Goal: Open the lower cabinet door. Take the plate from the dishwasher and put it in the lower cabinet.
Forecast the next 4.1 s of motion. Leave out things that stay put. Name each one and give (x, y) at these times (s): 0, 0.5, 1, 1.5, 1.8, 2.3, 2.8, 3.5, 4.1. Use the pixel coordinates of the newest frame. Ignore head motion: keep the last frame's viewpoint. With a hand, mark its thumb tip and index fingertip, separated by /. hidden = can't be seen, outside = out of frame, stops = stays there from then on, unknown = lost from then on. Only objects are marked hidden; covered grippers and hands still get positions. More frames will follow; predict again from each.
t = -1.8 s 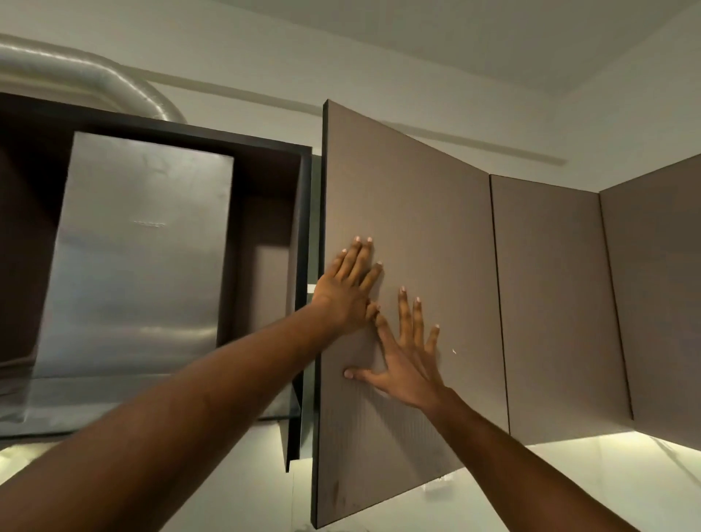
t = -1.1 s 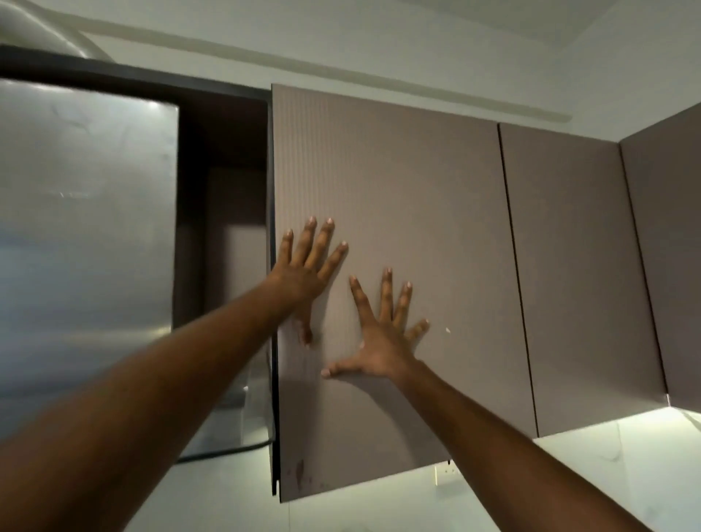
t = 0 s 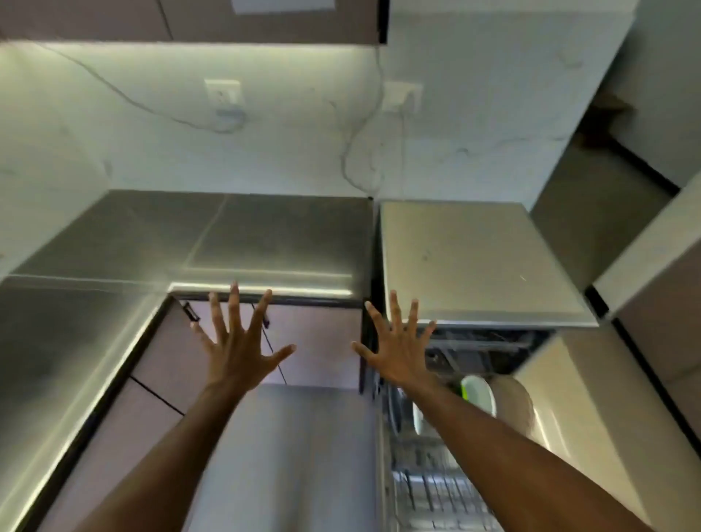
mauve base cabinet door with black handle: (315, 346) (315, 346) (315, 346) (314, 344) (323, 359) (365, 374) (362, 379) stops
left hand: (297, 352)/(270, 297) (307, 366)/(296, 336) (245, 336)/(234, 319) (241, 314)/(240, 311) (263, 359)/(273, 370) (338, 425)/(349, 402) (335, 441)/(343, 430) (444, 504)/(427, 458) (406, 403)/(394, 400)
right hand: (352, 347)/(370, 306) (380, 415)/(405, 392) (258, 325)/(269, 324) (259, 332)/(265, 330) (291, 351)/(303, 358) (364, 376)/(376, 364) (364, 380)/(377, 367) (473, 433)/(475, 433) (522, 408)/(528, 407)

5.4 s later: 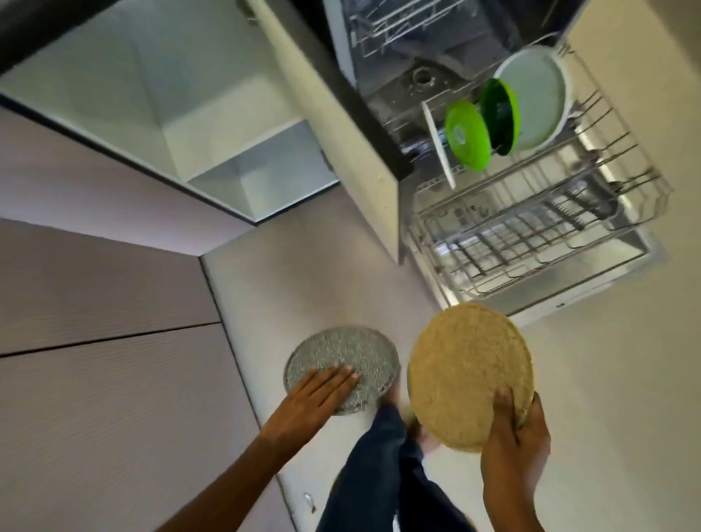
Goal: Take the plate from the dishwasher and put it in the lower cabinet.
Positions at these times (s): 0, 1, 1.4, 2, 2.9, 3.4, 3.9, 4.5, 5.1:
dark grey speckled plate: (342, 369) (255, 198) (270, 173) (251, 170) (245, 152) stops
tan speckled plate: (470, 376) (293, 215) (287, 171) (289, 150) (278, 137) stops
white plate: (438, 145) (438, 145) (438, 145) (438, 145) (438, 145) (438, 145) (438, 145) (438, 145) (429, 124)
left hand: (320, 404)/(350, 379) (243, 219)/(250, 197) (268, 191)/(278, 175) (276, 191)/(264, 176) (281, 180)/(264, 162) (312, 217)/(326, 195) (397, 235)/(407, 232) (509, 178)/(497, 142) (448, 150)/(426, 135)
right hand: (505, 386)/(500, 386) (305, 225)/(314, 222) (297, 188)/(301, 183) (304, 157)/(311, 148) (292, 182)/(291, 162) (312, 222)/(308, 194) (389, 271)/(409, 259) (506, 152)/(545, 123) (543, 117)/(549, 116)

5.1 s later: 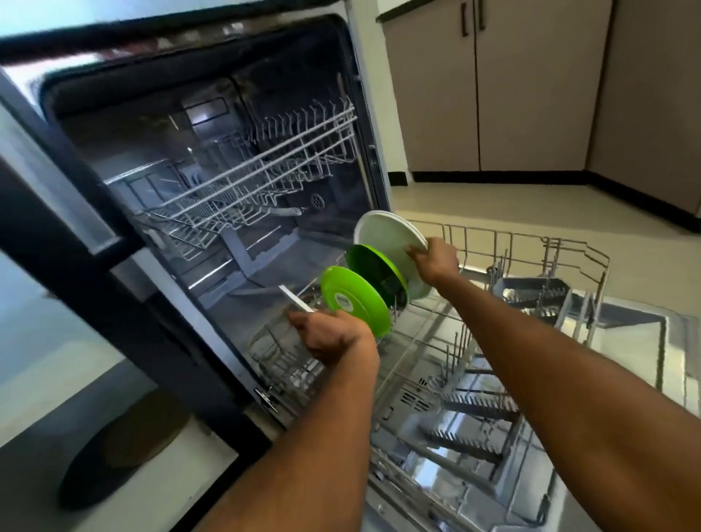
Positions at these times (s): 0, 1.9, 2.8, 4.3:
white plate: (298, 301) outside outside outside
white plate: (392, 248) outside (6, 345) (20, 312)
left hand: (329, 310)/(295, 306) outside outside outside
right hand: (410, 245)/(418, 247) outside outside outside

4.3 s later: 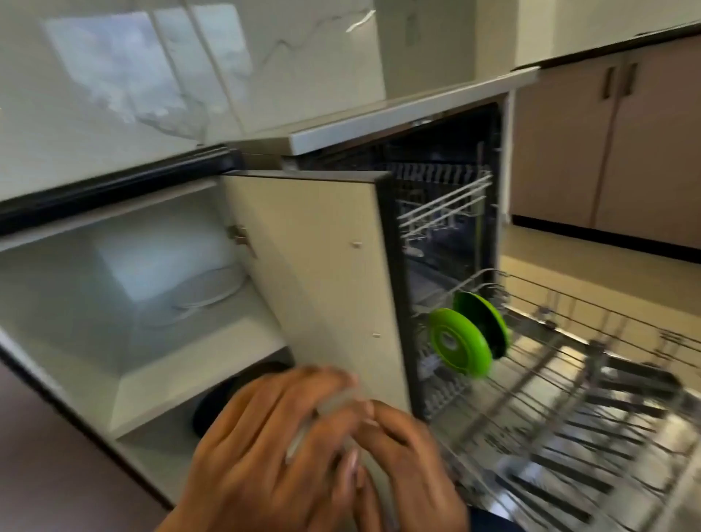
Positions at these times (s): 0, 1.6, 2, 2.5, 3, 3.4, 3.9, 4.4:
small green plate: (458, 341) (466, 306) (624, 318) (429, 362) (101, 435) (121, 336) (130, 354) (130, 359)
small green plate: (484, 321) (501, 297) (659, 293) (452, 332) (185, 382) (185, 311) (198, 317) (208, 317)
left hand: (354, 444)/(362, 408) (473, 327)/(450, 302) (595, 326)/(618, 296) unknown
right hand: (352, 434)/(332, 408) (522, 320)/(514, 306) outside unknown

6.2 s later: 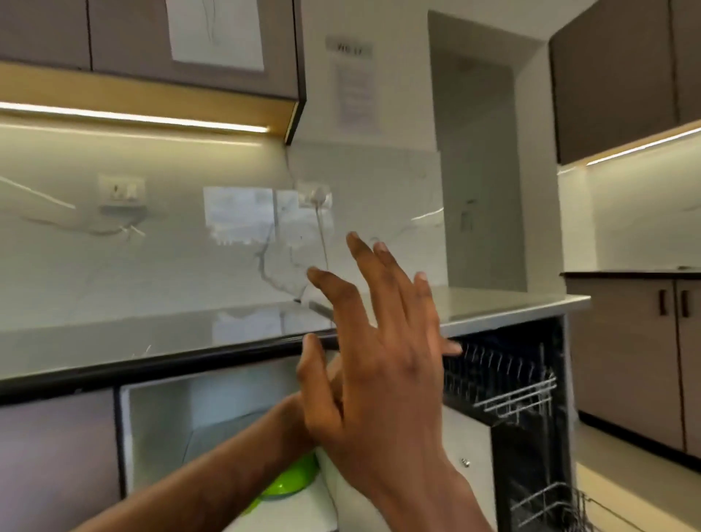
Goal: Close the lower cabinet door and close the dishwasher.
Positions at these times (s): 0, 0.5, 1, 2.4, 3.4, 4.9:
mauve base cabinet door with black handle: (466, 466) outside outside (248, 490) outside outside
wire dishwasher plate rack: (559, 510) (559, 510) (559, 510) (559, 510) (559, 510) (626, 512)
right hand: (309, 359)/(304, 280) (379, 381)/(358, 396) (174, 452)/(170, 396) (265, 472)/(281, 422) outside outside

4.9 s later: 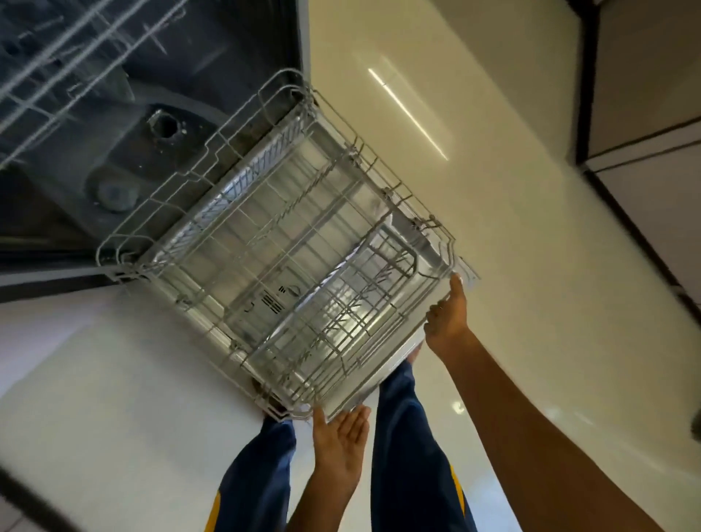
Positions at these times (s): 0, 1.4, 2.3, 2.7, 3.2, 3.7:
wire dishwasher plate rack: (285, 252) (152, 154) hidden hidden (176, 249) (176, 249)
steel dishwasher door: (312, 274) (312, 274) (312, 274) (331, 290) (354, 313) (237, 270)
left hand: (322, 400)/(361, 412) (100, 227)/(159, 215) (371, 373)/(393, 378) (362, 362)/(376, 359) (372, 436)/(394, 418) (142, 479)/(126, 469)
right hand: (445, 271)/(429, 292) (263, 99)/(255, 128) (437, 331)/(426, 343) (441, 313)/(416, 325) (492, 331)/(464, 355) outside

